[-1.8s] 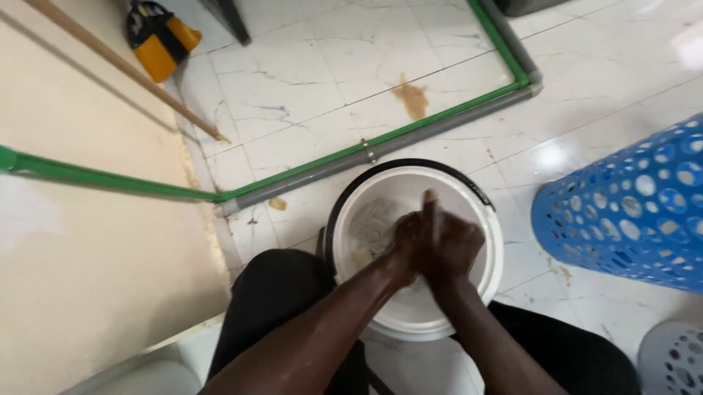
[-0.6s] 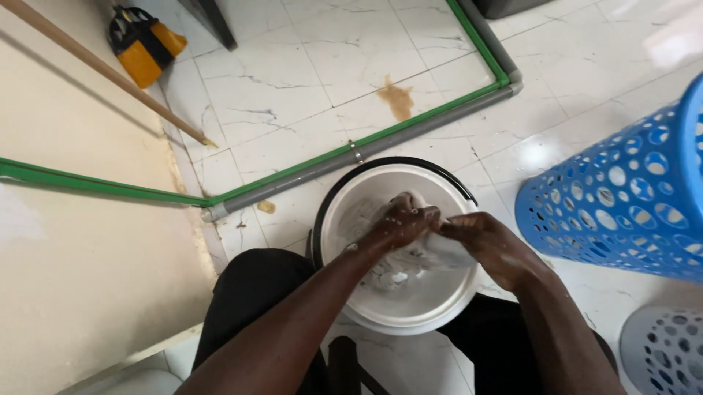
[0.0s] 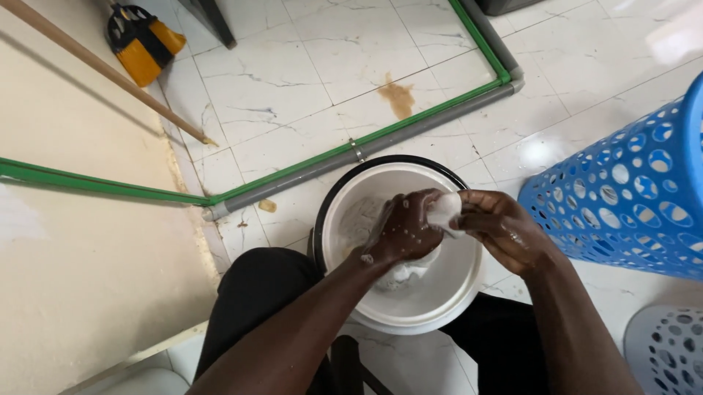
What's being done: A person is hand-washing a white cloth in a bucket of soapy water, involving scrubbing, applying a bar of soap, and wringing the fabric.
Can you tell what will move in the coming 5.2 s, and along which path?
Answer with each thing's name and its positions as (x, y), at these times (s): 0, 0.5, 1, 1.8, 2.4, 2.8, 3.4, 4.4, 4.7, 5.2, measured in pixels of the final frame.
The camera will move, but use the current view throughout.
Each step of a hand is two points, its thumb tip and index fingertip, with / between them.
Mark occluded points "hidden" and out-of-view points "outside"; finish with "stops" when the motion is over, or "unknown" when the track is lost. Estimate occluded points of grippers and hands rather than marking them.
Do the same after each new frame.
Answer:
white cloth: (439, 217) (418, 202) (409, 220) (391, 217) (425, 223) (436, 219) (425, 174) (408, 185) (408, 203) (414, 211)
left hand: (436, 223)/(441, 199) (432, 188)/(431, 189) (427, 179)/(418, 200) (386, 159)/(392, 166) (431, 208)/(426, 208) (452, 238)/(428, 239) (409, 138)/(424, 144) (430, 175)/(418, 164) (431, 192)/(429, 173) (430, 205)/(423, 202)
right hand: (459, 224)/(444, 207) (414, 236)/(421, 213) (421, 235)/(417, 224) (420, 239)/(408, 242) (439, 234)/(430, 212) (437, 215)/(442, 207) (445, 203)/(438, 184) (428, 203)/(419, 187) (423, 209)/(412, 196) (448, 185)/(447, 183)

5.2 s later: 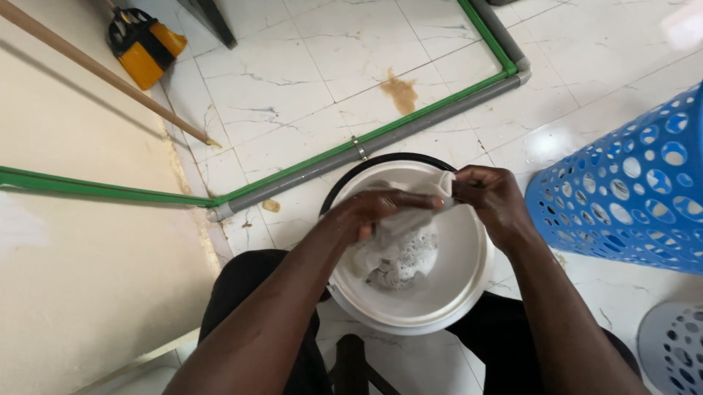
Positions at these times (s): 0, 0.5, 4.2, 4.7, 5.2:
white cloth: (412, 217) (411, 201) (394, 266) (408, 256) (408, 266)
left hand: (428, 212)/(421, 208) (430, 177)/(426, 183) (416, 245)/(405, 228) (405, 249)/(392, 223) (405, 220)/(418, 224)
right hand: (447, 190)/(446, 188) (435, 207)/(421, 200) (373, 252)/(382, 250) (427, 214)/(417, 219) (395, 234)/(403, 244)

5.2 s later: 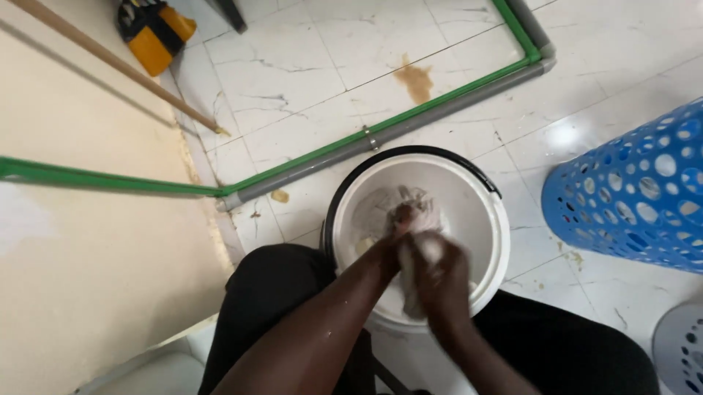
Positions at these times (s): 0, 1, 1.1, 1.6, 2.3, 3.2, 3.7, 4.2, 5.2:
white cloth: (418, 258) (423, 232) (425, 256) (432, 232) (456, 241) (421, 247) (414, 279) (448, 242) (417, 232)
left hand: (416, 209)/(429, 213) (417, 235)/(431, 224) (442, 242)/(448, 236) (430, 214)/(443, 213) (467, 213)/(460, 205) (426, 211)/(428, 225) (399, 207)/(419, 202) (454, 219)/(459, 210) (422, 207)/(431, 211)
right hand: (408, 227)/(416, 237) (413, 232)/(416, 224) (428, 202)/(426, 208) (440, 202)/(431, 199) (450, 189)/(437, 188) (429, 216)/(419, 245) (411, 226)/(409, 236) (441, 185)/(435, 186) (396, 219)/(401, 228)

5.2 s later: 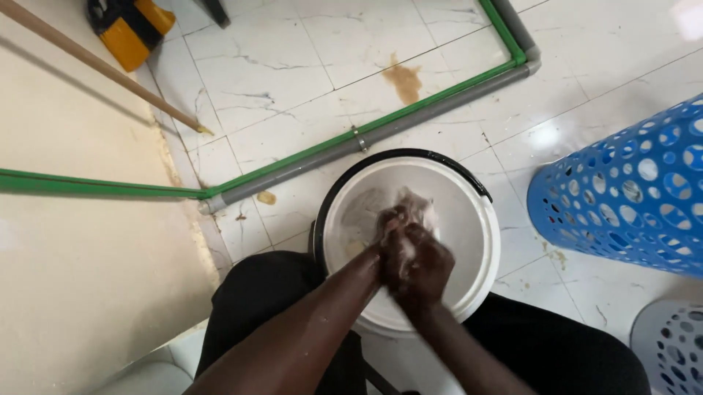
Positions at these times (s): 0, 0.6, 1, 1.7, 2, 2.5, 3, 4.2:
white cloth: (411, 228) (416, 238) (429, 221) (410, 257) (410, 257) (435, 245) (434, 228) (452, 223)
left hand: (415, 203)/(424, 206) (400, 207)/(410, 198) (423, 189)/(423, 202) (426, 177)/(426, 187) (428, 184)/(428, 192) (427, 214)/(435, 211) (401, 203)/(409, 218) (458, 210)/(452, 223)
right hand: (390, 215)/(395, 224) (401, 220)/(397, 230) (457, 209)/(445, 200) (398, 228)/(401, 215) (397, 221)/(402, 207) (411, 257)/(426, 226) (447, 186)/(447, 160) (508, 158)/(429, 146)

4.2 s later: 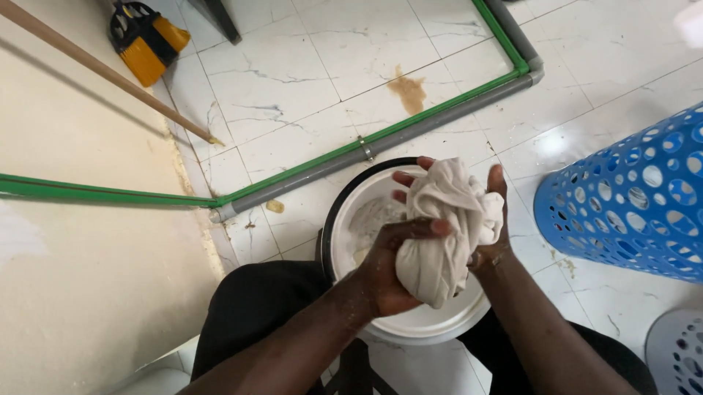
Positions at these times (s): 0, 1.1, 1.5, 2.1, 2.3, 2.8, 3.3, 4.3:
white cloth: (445, 228) (437, 208) (444, 186) hidden hidden hidden hidden hidden
off-white cloth: (375, 222) (375, 222) (375, 222) (375, 222) (375, 222) (375, 222) (375, 222) (405, 255)
pale yellow soap bar: (361, 256) (361, 256) (361, 256) (361, 256) (361, 256) hidden hidden (437, 255)
left hand: (448, 215)/(443, 228) (449, 246)/(423, 228) (454, 224)/(428, 196) (434, 206)/(423, 195) (429, 210)/(423, 200) (427, 194)/(422, 190) (429, 203)/(425, 198) (423, 203)/(409, 199)
right hand: (498, 166)/(423, 155) (430, 199)/(438, 189) (431, 173)/(475, 172) outside (492, 177)/(479, 174) (386, 239)/(389, 228) (383, 256)/(385, 250) (411, 239)/(408, 235)

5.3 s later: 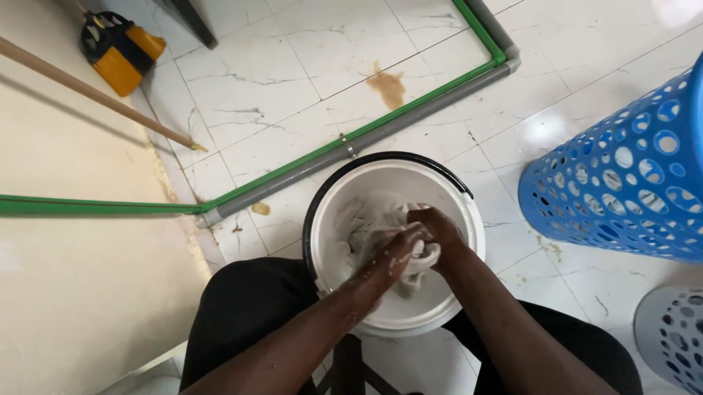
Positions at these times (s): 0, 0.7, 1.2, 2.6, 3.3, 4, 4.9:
off-white cloth: (409, 250) (407, 258) (414, 217) (409, 266) (393, 257) (426, 234) (413, 245)
pale yellow soap bar: hidden hidden (423, 185) (426, 210) (410, 206) hidden (409, 187)
left hand: (408, 237)/(423, 232) (407, 211)/(419, 220) (409, 224)/(404, 216) (407, 233)/(417, 232) (410, 206)/(410, 216) (429, 211)/(426, 223) (409, 234)/(410, 203)
right hand: (401, 225)/(408, 210) (415, 188)/(418, 205) (428, 190)/(428, 186) (414, 202)/(419, 207) (409, 194)/(426, 205) (417, 189)/(418, 195) (416, 181)/(420, 199)

